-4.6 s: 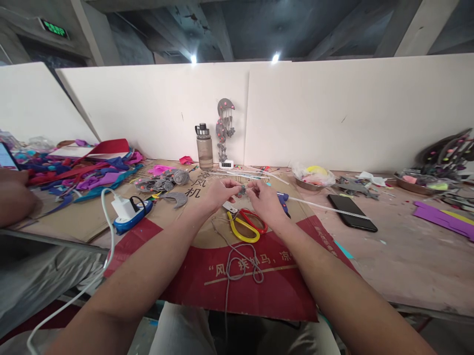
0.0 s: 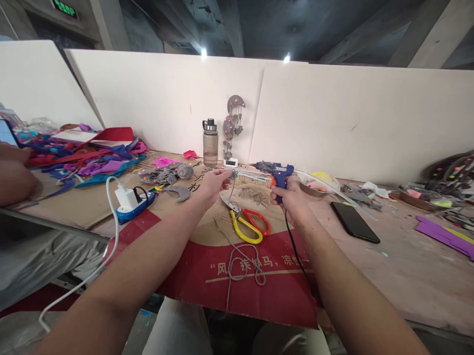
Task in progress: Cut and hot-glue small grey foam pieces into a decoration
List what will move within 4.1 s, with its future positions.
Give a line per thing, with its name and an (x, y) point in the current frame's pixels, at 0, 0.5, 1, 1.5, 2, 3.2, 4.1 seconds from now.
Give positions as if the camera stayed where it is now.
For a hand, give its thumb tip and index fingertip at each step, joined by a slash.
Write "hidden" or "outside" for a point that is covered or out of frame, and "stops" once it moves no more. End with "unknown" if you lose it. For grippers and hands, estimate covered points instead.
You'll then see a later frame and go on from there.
blue hot glue gun: (278, 175) (280, 201) (292, 205) stops
small grey foam piece with string: (235, 174) (240, 176) (247, 183) (250, 185) (251, 187) stops
left hand: (236, 172)/(231, 175) (239, 175)/(238, 177) (243, 184)/(244, 182) (250, 186)/(248, 185) (252, 187)/(250, 186) stops
right hand: (271, 188)/(277, 182) (276, 188)/(282, 188) (251, 188)/(257, 183) (258, 183)/(256, 186) (257, 183)/(257, 191) stops

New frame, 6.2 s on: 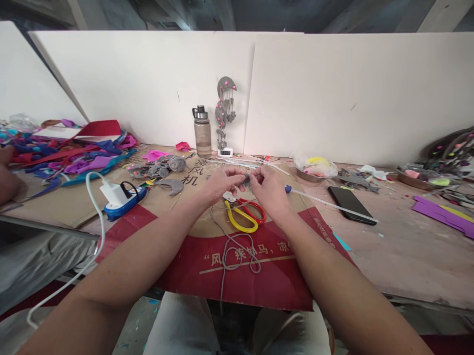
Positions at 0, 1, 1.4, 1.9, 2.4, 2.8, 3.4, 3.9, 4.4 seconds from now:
small grey foam piece with string: (247, 180) (250, 179) (256, 175) (251, 179) (250, 180) stops
left hand: (247, 179)/(247, 179) (251, 178)/(248, 171) (228, 170)/(224, 175) (250, 182)/(249, 181) (250, 182)/(250, 182) (247, 182)/(248, 182) (250, 179)/(248, 184) (250, 182)/(248, 182) (246, 181)/(245, 180)
right hand: (253, 177)/(253, 181) (254, 175)/(254, 179) (263, 175)/(263, 179) (258, 178)/(257, 181) (255, 179)/(254, 183) (253, 179)/(252, 183) (256, 178)/(255, 182) (257, 178)/(256, 182) (251, 180)/(253, 175)

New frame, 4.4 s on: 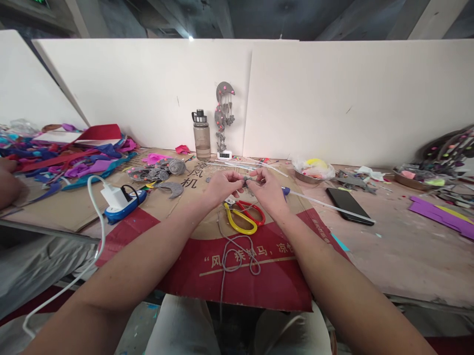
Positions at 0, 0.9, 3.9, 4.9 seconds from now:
blue hot glue gun: (286, 192) (286, 192) (262, 163) (254, 169)
small grey foam piece with string: (245, 181) (246, 181) (229, 168) (230, 167)
left hand: (244, 184)/(244, 182) (246, 182)/(242, 182) (232, 166)/(227, 170) (229, 167)/(227, 170)
right hand: (250, 182)/(251, 177) (250, 183)/(251, 179) (257, 174)/(261, 165) (251, 180)/(254, 168)

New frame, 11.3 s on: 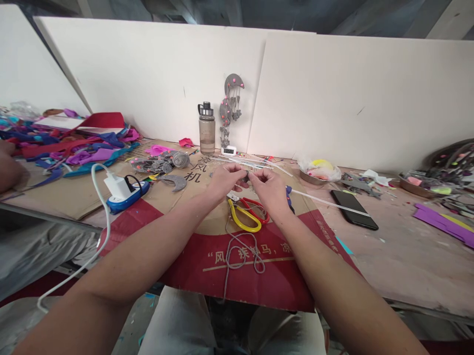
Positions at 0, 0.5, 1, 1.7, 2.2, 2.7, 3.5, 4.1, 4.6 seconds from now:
small grey foam piece with string: (247, 177) (250, 178) (250, 180) (254, 181) (251, 185) (247, 179) (252, 182) (245, 176) (234, 167)
left hand: (248, 174)/(245, 176) (252, 177)/(250, 177) (252, 173)/(252, 177) (235, 164)/(232, 178) (252, 180)/(251, 181) (247, 174)/(247, 177) (253, 179)/(253, 180) (244, 174)/(244, 175) (236, 164)/(234, 168)

